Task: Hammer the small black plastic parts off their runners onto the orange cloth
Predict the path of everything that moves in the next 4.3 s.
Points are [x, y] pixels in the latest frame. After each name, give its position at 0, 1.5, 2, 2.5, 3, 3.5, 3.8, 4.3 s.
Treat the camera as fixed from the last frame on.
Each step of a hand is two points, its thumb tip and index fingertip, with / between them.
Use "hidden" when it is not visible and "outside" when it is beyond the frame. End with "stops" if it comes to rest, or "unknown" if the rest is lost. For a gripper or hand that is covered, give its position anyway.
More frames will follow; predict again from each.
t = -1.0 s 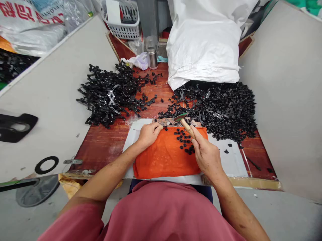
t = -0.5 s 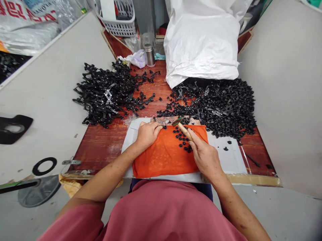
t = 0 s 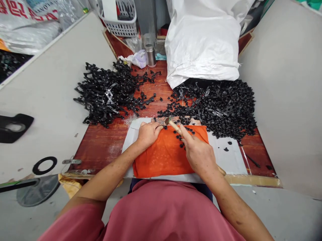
hammer with wooden handle: [177, 129] [185, 127] [187, 129] [206, 139] [208, 145] [208, 144] [195, 133] [186, 125]
black plastic runner piece: [165, 127] [179, 147] [176, 158] [176, 132] stops
left hand: [161, 128]/[160, 130] [167, 128]/[169, 127] [177, 146]/[182, 141] [163, 118]/[162, 122] [172, 118]/[172, 120] [170, 119]/[171, 121] stops
right hand: [183, 141]/[180, 126] [182, 139]/[180, 137] [182, 143]/[179, 140] [205, 149]/[201, 143] [208, 154]/[204, 148] [210, 152]/[206, 145] [202, 141]/[198, 129] [193, 134]/[189, 122]

